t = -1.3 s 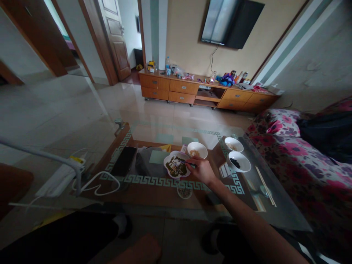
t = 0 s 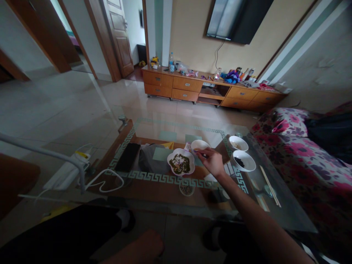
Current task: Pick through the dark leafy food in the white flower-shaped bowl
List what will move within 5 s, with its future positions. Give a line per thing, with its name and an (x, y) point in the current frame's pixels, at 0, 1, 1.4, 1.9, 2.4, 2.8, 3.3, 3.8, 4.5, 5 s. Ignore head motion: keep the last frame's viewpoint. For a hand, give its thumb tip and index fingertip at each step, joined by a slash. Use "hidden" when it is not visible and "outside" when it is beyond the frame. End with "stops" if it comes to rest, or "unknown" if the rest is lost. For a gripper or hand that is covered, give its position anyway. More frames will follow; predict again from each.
thin dark reddish tweezers: (199, 153) (190, 165) (190, 165) (191, 165) (193, 163) (192, 165) (193, 164) (191, 165) (193, 164) (206, 156)
left hand: outside/(155, 255) outside/(154, 256) outside/(155, 255) outside/(155, 255) outside/(154, 256) outside/(154, 255) outside/(154, 256) (174, 256)/(170, 250) (173, 259)/(169, 253) (179, 161)/(177, 162)
right hand: (198, 154)/(196, 154) (189, 166)/(187, 166) (188, 166)/(186, 166) (188, 166)/(188, 167) (190, 165)/(189, 165) (189, 166)/(188, 166) (191, 164)/(189, 164) (189, 165)/(188, 166) (191, 164)/(190, 165) (209, 160)/(205, 157)

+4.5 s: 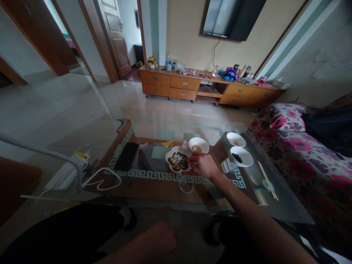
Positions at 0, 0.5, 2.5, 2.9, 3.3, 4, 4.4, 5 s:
thin dark reddish tweezers: (191, 161) (204, 153) (190, 159) (184, 161) (183, 161) stops
left hand: (173, 254)/(170, 248) (178, 158)/(176, 160) unknown
right hand: (189, 161)/(188, 162) (207, 157)/(203, 154) (190, 161)/(188, 160) (183, 162)/(184, 162) (183, 164)/(184, 165) stops

